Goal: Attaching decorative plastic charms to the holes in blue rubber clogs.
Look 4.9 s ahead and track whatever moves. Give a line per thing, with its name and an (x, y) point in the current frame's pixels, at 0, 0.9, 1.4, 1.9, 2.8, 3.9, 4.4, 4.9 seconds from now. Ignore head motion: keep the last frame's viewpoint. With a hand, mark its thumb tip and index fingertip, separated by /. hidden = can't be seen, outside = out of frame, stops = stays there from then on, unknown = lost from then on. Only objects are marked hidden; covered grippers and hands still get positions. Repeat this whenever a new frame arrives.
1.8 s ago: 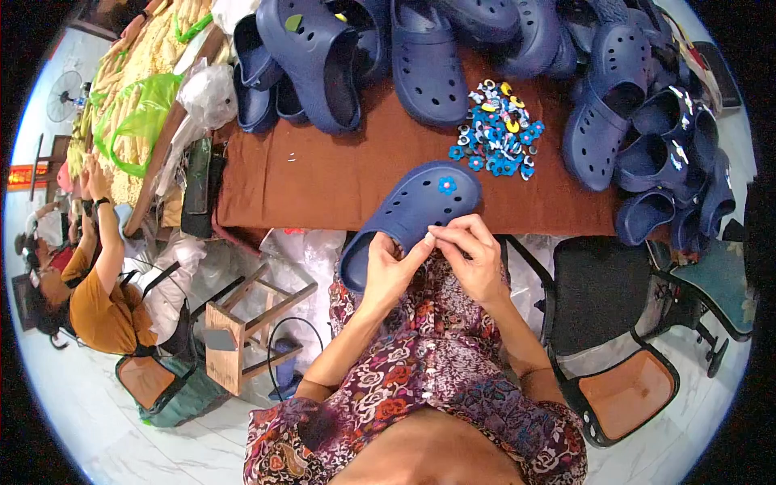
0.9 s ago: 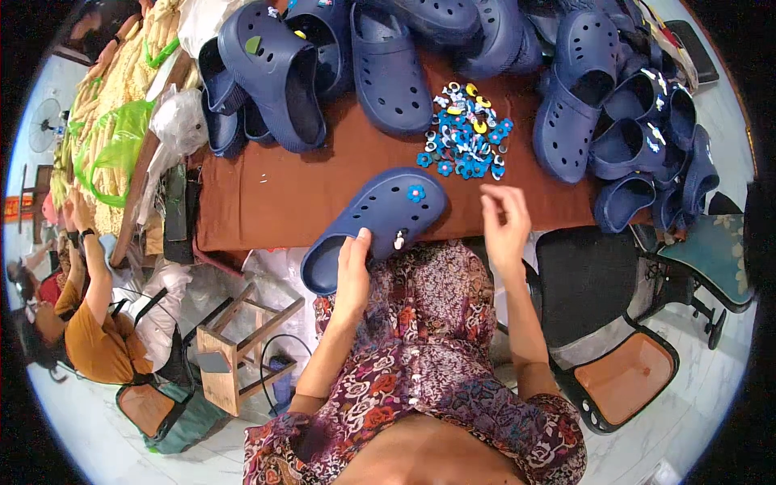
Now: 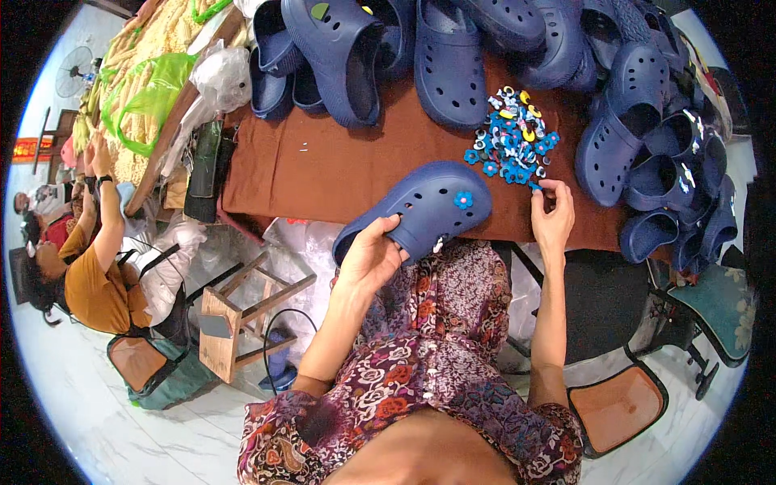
navy rubber clog: (418, 216) (418, 216) (408, 213) (400, 221) (400, 218) (413, 193) (406, 98) outside
white and black charm: (439, 245) hidden hidden hidden hidden (448, 212) (415, 92) outside
small pale blue-white charm: hidden (542, 195) (450, 228) (441, 233) (432, 231) (402, 184) (366, 85) (369, 13)
left hand: (395, 216)/(406, 204) (401, 222)/(409, 208) (424, 231)/(421, 211) (440, 239)/(429, 215) (437, 238)/(424, 215) (424, 213)/(427, 198) (396, 110)/(406, 89) outside
right hand: (540, 191)/(544, 186) (542, 200)/(548, 193) (461, 228)/(459, 218) (453, 228)/(455, 223) (441, 230)/(450, 228) (461, 202)/(468, 180) (468, 199)/(475, 182) (466, 210)/(467, 201)

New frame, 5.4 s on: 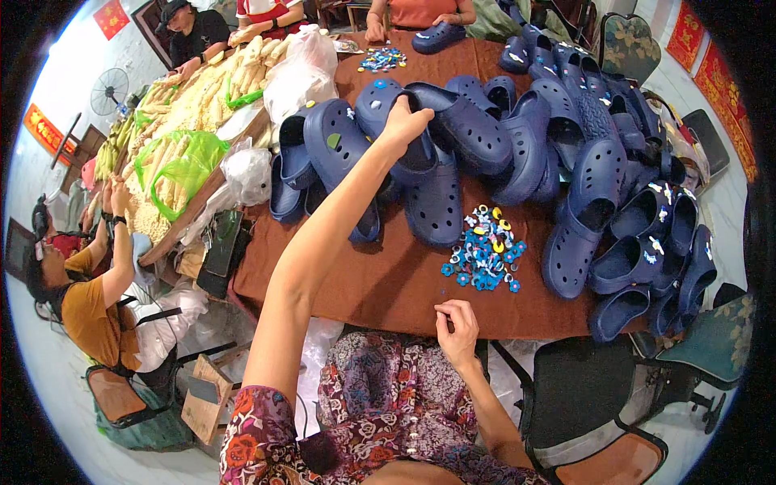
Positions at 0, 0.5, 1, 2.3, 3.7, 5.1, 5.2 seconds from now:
navy rubber clog: (464, 126) (472, 131) (475, 136) (362, 306) (391, 304) (396, 334) (392, 332)
blue flower charm: hidden hidden hidden hidden (474, 288) (460, 303) (459, 303)
left hand: (428, 110)/(417, 106) (439, 123)/(423, 102) (465, 116)/(444, 108) (352, 309)/(347, 307) (393, 290)/(411, 277) (443, 342)/(440, 340) (441, 341)/(437, 345)
right hand: (440, 314)/(441, 309) (439, 315)/(438, 309) (437, 315)/(435, 309) (494, 305)/(495, 297) (475, 295)/(483, 288) (467, 307)/(462, 297) (465, 306)/(461, 297)

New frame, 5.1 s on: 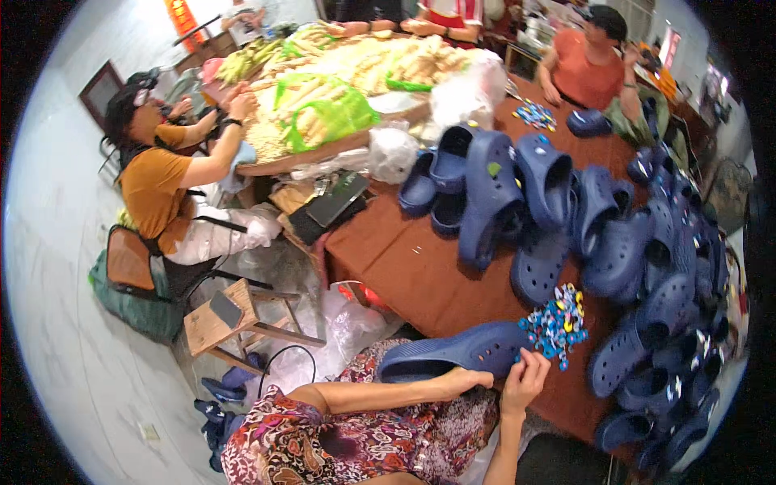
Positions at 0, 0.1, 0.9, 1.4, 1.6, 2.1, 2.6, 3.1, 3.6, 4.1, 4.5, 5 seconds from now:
navy rubber clog: (458, 356) (456, 353) (458, 363) (459, 366) (458, 365) (450, 381) (453, 376) (464, 355) (468, 349) stops
blue flower charm: (519, 356) (518, 356) (515, 372) (512, 382) (515, 377) (507, 391) (504, 388) (494, 350) (493, 337) (500, 332) (507, 331) (509, 331)
white heart charm: hidden hidden hidden hidden hidden hidden hidden hidden hidden (558, 356) (522, 360) (508, 364)
left hand: (492, 382)/(490, 379) (491, 380)/(485, 382) (483, 402)/(487, 392) (478, 391)/(489, 377) (480, 396)/(486, 383) (474, 418)/(482, 397) (475, 389)/(484, 382) (456, 347)/(463, 344) (456, 340)/(464, 338) (462, 342)/(472, 337) (477, 350)/(480, 339) (480, 352)/(482, 343)
right hand: (522, 362)/(523, 353) (521, 361)/(523, 352) (522, 369)/(530, 347) (513, 382)/(522, 357) (515, 381)/(526, 356) (505, 395)/(517, 365) (504, 391)/(515, 370) (560, 367)/(570, 356) (570, 373)/(570, 366) (555, 358)/(562, 356) (522, 365)/(529, 360) (504, 367)/(511, 363)

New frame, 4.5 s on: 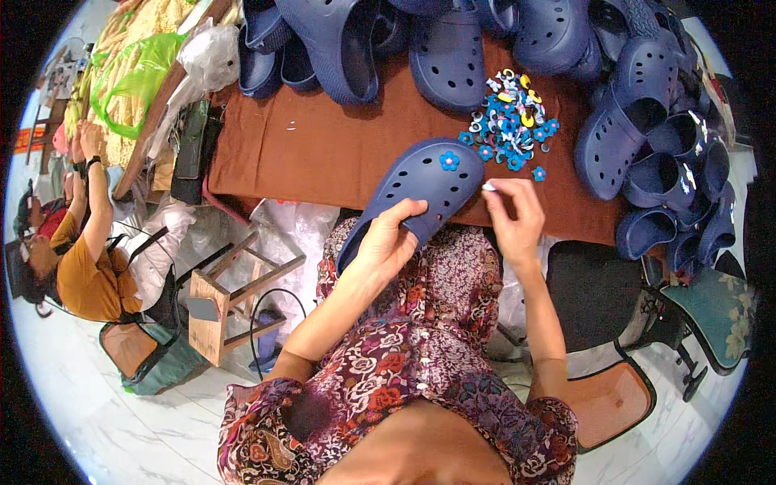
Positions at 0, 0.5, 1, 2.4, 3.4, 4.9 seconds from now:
navy rubber clog: (415, 196) (416, 199) (416, 205) (422, 216) (418, 203) (404, 254)
blue flower charm: (449, 160) (452, 158) (462, 169) (460, 197) (451, 173) (487, 260)
white heart charm: (489, 187) (472, 199) (455, 214) (450, 238) (445, 215) hidden
left hand: (422, 202)/(421, 184) (428, 203)/(427, 187) (439, 225)/(427, 198) (434, 251)/(431, 222) (412, 205)/(420, 193) (423, 287)/(433, 273)
right hand: (491, 193)/(497, 184) (470, 206)/(475, 196) (461, 219)/(459, 206) (456, 238)/(478, 196) (545, 158)/(548, 147) (483, 266)/(501, 211)

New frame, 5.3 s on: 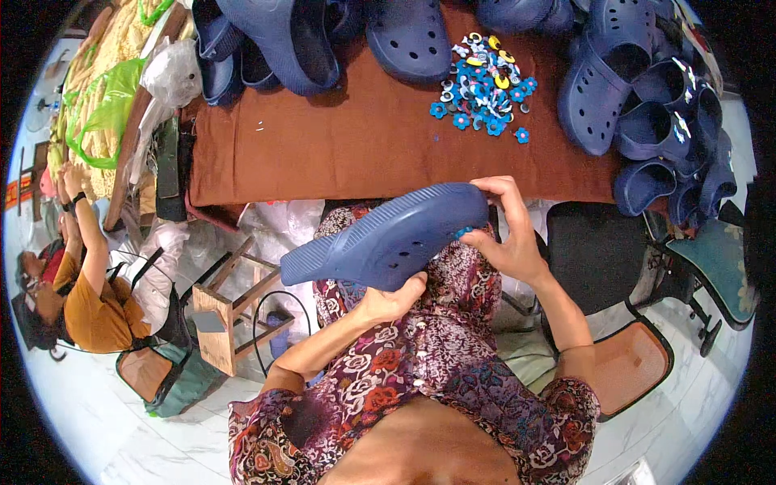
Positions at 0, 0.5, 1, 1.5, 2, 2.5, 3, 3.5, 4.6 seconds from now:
navy rubber clog: (390, 236) (407, 221) (412, 216) (398, 234) (400, 248) (396, 247) (398, 248) (398, 238) hidden
blue flower charm: (463, 233) (469, 196) (471, 210) (469, 217) (474, 233) (460, 226) (466, 229) (457, 215) (459, 214)
white heart charm: hidden (453, 237) (452, 240) (449, 247) (445, 255) (442, 262) hidden hidden hidden
left hand: (421, 277)/(425, 265) (416, 270)/(417, 223) (411, 226)/(418, 193) (412, 234)/(419, 203) (413, 238)/(422, 210) (410, 237)/(422, 212) (407, 236)/(422, 214) (405, 223)/(427, 204) unknown
right hand: (462, 238)/(477, 186) (472, 204)/(477, 175) (477, 213)/(484, 204) (474, 220)/(482, 211) (474, 236)/(482, 177) (461, 232)/(462, 180) (470, 233)/(469, 180) (460, 219)/(461, 173) (460, 222)/(474, 211)

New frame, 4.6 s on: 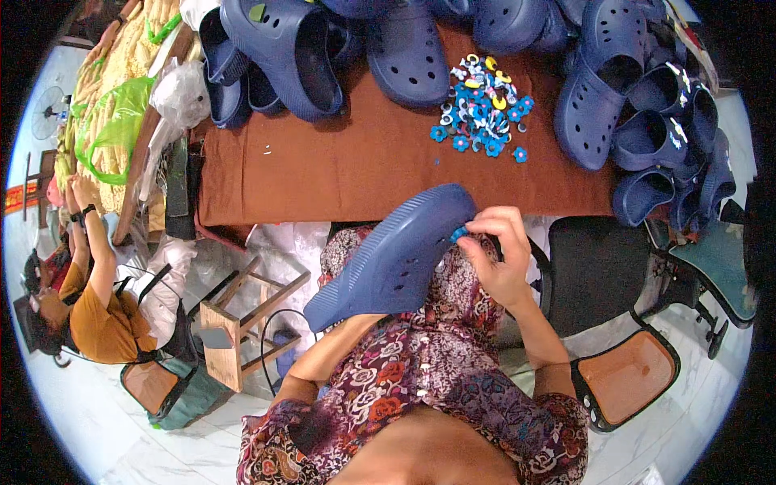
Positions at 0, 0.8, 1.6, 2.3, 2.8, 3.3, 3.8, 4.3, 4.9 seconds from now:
navy rubber clog: hidden (411, 211) (413, 216) (402, 221) (402, 222) (405, 222) (403, 219) (410, 206) (402, 186)
blue flower charm: (460, 234) (465, 192) (466, 196) hidden hidden hidden hidden (471, 195) (456, 151)
white heart charm: hidden (447, 233) (448, 235) (454, 247) hidden hidden hidden (448, 231) (444, 196)
light blue cloud charm: hidden hidden (486, 144) (458, 206) (437, 231) (430, 233) (419, 229) (408, 200) (392, 168)
right hand: (460, 241)/(473, 231) (469, 199)/(480, 172) (483, 156)/(491, 144) (466, 208)/(465, 195) (446, 234)/(448, 226) (445, 241)/(443, 231) (468, 240)/(463, 229) (494, 215)/(506, 187) (473, 173)/(485, 142)

